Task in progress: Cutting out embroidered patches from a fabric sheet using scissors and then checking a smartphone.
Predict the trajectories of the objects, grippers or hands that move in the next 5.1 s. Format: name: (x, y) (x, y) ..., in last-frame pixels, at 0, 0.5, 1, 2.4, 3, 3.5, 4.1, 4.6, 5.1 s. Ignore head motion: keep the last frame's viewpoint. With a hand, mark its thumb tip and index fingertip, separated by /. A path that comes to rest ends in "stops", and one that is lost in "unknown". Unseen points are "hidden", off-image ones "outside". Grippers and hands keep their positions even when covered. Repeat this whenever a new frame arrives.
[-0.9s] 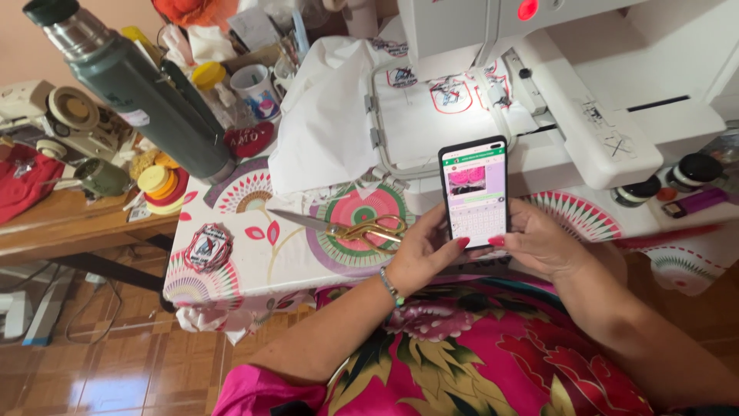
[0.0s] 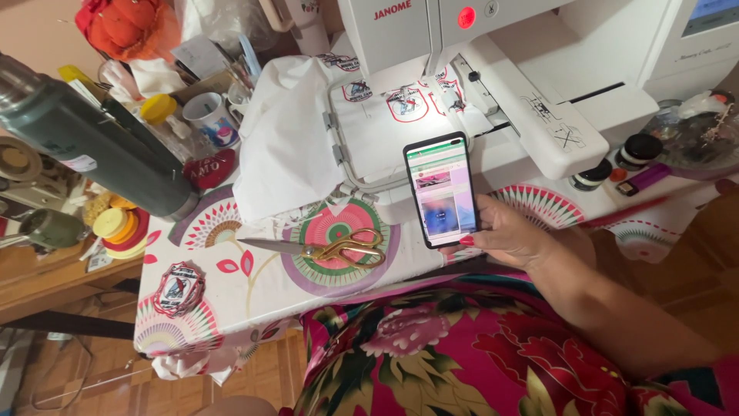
black smartphone: (441, 190) (447, 189) (467, 195) (452, 190) stops
right hand: (461, 245)/(445, 205) (463, 236)/(451, 209) (487, 179)/(459, 195) (456, 229)/(453, 205) (463, 231)/(454, 208) (466, 213)/(452, 204) (462, 223)/(451, 208) stops

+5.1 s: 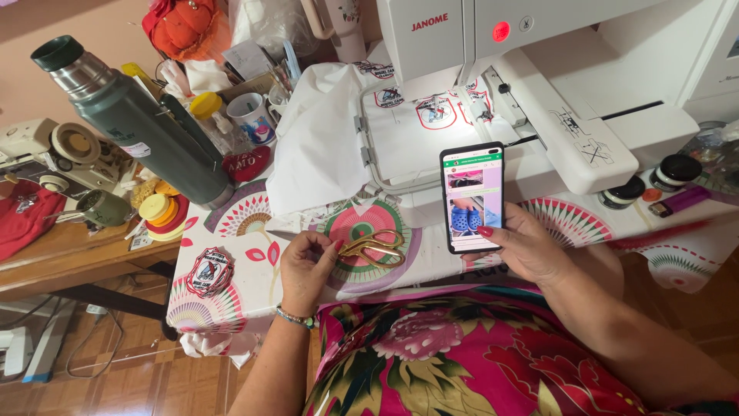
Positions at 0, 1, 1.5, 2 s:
right hand: (481, 230)/(472, 214) (494, 209)/(475, 207) (501, 206)/(479, 209) (491, 214)/(471, 210)

